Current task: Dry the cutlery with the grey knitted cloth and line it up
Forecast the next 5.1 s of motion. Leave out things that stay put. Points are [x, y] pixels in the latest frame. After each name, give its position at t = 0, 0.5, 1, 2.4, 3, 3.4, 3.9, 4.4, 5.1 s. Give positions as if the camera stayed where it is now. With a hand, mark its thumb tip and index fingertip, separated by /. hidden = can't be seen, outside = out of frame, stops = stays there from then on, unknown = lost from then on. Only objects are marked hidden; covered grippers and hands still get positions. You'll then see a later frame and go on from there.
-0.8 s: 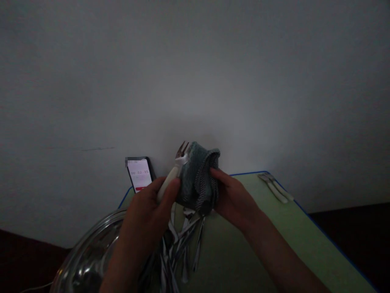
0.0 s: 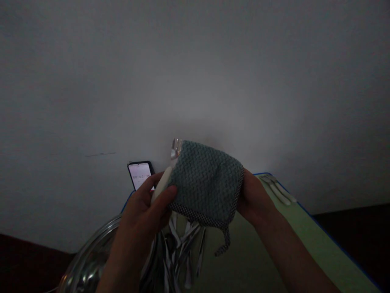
grey knitted cloth: [206, 184] [203, 210] [196, 205] [225, 234] [235, 208] [231, 202] [224, 209] [217, 214] [211, 228]
white-handled fork: [167, 173] [138, 176] [145, 177] [193, 226] [171, 214] [170, 210] [179, 214] [189, 221] [192, 207]
left hand: [178, 185]/[174, 177] [162, 177]/[161, 190] [177, 188]/[171, 192] [191, 234]/[193, 234] [170, 222]/[174, 219] [171, 220]/[181, 201] [187, 212]/[191, 217] [183, 207]/[187, 201] [187, 200]/[182, 207]
right hand: [225, 165]/[218, 158] [214, 180]/[206, 173] [226, 160]/[208, 170] [208, 225]/[209, 224] [229, 195]/[232, 205] [229, 189]/[229, 199] [221, 192]/[222, 202] [217, 196]/[216, 207] [197, 218]/[201, 222]

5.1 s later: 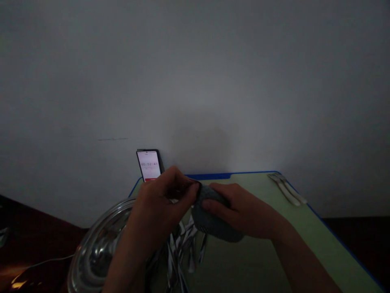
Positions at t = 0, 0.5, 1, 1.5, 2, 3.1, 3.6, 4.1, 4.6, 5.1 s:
grey knitted cloth: [216, 216] [230, 232] [252, 237] [240, 235] [252, 235] [252, 236] [243, 232] [240, 230] [236, 229] [237, 230]
white-handled fork: [199, 194] [211, 205] [213, 212] [216, 208] [208, 210] [226, 211] [221, 212] stops
left hand: [194, 187]/[189, 193] [207, 207]/[205, 222] [193, 204]/[195, 217] [212, 208]/[207, 221] [186, 205]/[189, 213] [200, 221]/[209, 200] [210, 226]/[219, 203] [210, 226]/[218, 204] [209, 224]/[216, 201] [209, 227]/[215, 203]
right hand: [203, 205]/[206, 210] [206, 216]/[209, 220] [227, 229]/[226, 225] [216, 218]/[218, 222] [229, 230]/[226, 224] [226, 222]/[228, 224] [219, 219]/[218, 221] [217, 219]/[211, 218] [221, 218]/[215, 218] [219, 219]/[215, 221]

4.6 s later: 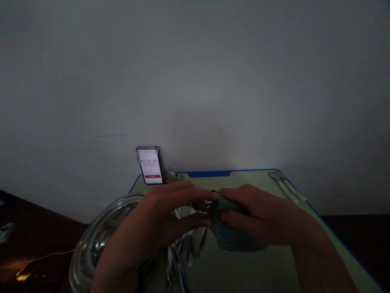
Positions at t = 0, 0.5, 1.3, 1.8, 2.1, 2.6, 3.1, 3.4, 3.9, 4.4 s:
grey knitted cloth: [236, 227] [238, 228] [238, 226] [241, 224] [237, 224] [233, 221] [229, 221] [230, 218] [229, 219] [225, 220]
white-handled fork: [219, 210] [219, 210] [216, 207] [207, 200] [204, 200] [201, 191] [197, 192] [200, 187] [198, 188] [196, 188]
left hand: [209, 222]/[217, 199] [209, 225]/[216, 201] [199, 222]/[203, 198] [182, 207]/[187, 180] [193, 208]/[196, 189] [191, 191]/[196, 179] [196, 196]/[203, 190] [196, 187]/[203, 185] [195, 187]/[202, 186] [192, 189]/[200, 188]
right hand: [222, 216]/[215, 216] [220, 217]/[215, 219] [216, 216]/[219, 222] [219, 211]/[223, 213] [217, 214]/[213, 213] [215, 210]/[215, 211] [215, 211]/[208, 209] [216, 204]/[214, 206] [214, 208]/[213, 208] [210, 211]/[210, 210]

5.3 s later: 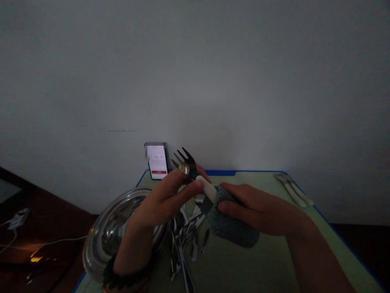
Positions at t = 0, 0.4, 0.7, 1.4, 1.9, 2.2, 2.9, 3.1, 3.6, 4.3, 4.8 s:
grey knitted cloth: [231, 218] [230, 220] [230, 220] [229, 222] [229, 222] [229, 222] [229, 223] [229, 223] [228, 223] [230, 213] [232, 160]
white-handled fork: [204, 185] [204, 185] [204, 185] [204, 185] [203, 185] [203, 185] [203, 186] [203, 187] [203, 187] [196, 185] [184, 188]
left hand: [201, 185]/[209, 182] [201, 186]/[207, 184] [200, 185]/[208, 184] [201, 188]/[208, 187] [201, 187]/[207, 185] [202, 188]/[207, 186] [202, 189]/[207, 186] [202, 189]/[207, 185] [203, 189]/[208, 185] [194, 181]/[197, 189] [185, 185]/[193, 188]
right hand: [217, 207]/[213, 207] [217, 209]/[209, 204] [216, 209]/[209, 206] [214, 211]/[211, 210] [215, 211]/[209, 209] [215, 213]/[210, 209] [215, 213]/[202, 201] [215, 215]/[202, 200] [214, 215]/[204, 204] [216, 199]/[218, 207] [250, 146]/[237, 142]

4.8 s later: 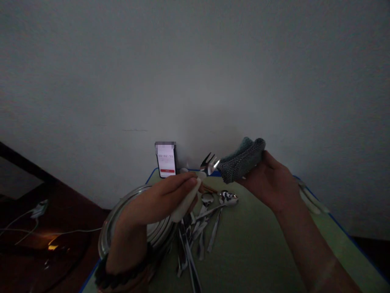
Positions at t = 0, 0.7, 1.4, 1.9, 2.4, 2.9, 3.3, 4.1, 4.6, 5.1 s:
grey knitted cloth: [242, 160] [225, 190] [243, 213] [239, 205] [235, 228] [243, 232] [250, 224] [236, 213] stops
white-handled fork: [195, 186] [188, 188] [205, 205] [207, 204] [211, 210] [214, 211] [216, 210] [209, 208] [206, 207] [208, 210]
left hand: [196, 183]/[203, 187] [197, 190]/[195, 198] [216, 210]/[206, 210] [216, 212]/[205, 206] [219, 221]/[209, 214] [223, 223]/[214, 212] [222, 221]/[215, 212] [218, 220]/[215, 209] [216, 215]/[214, 214] [217, 220]/[215, 222]
right hand: [261, 148]/[248, 143] [231, 163]/[214, 163] [249, 185]/[231, 180] [246, 183]/[230, 174] [227, 220]/[227, 219] [229, 214]/[230, 222] [246, 214]/[230, 205] [232, 205]/[228, 204] [230, 205]/[226, 203] [233, 209]/[228, 208]

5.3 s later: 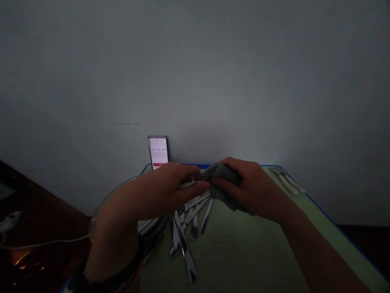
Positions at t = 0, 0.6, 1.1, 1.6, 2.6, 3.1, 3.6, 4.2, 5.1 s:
grey knitted cloth: [225, 184] [223, 189] [228, 192] [228, 173] [242, 205] [237, 203] [243, 202] [241, 203] [249, 196]
white-handled fork: [199, 181] [198, 180] [200, 181] [192, 181] [216, 185] [218, 181] [222, 180] [222, 179] [224, 175]
left hand: [207, 186]/[202, 191] [205, 185]/[202, 198] [207, 186]/[202, 196] [201, 169]/[199, 177] [209, 183]/[200, 195] [218, 180]/[207, 195] [221, 177]/[208, 194] [224, 177]/[210, 196] [206, 161]/[198, 176]
right hand: [213, 179]/[218, 181] [213, 174]/[216, 183] [209, 178]/[220, 185] [233, 154]/[227, 168] [219, 193]/[226, 201] [213, 183]/[217, 190] [220, 181]/[223, 192] [217, 182]/[219, 191] [228, 180]/[230, 187]

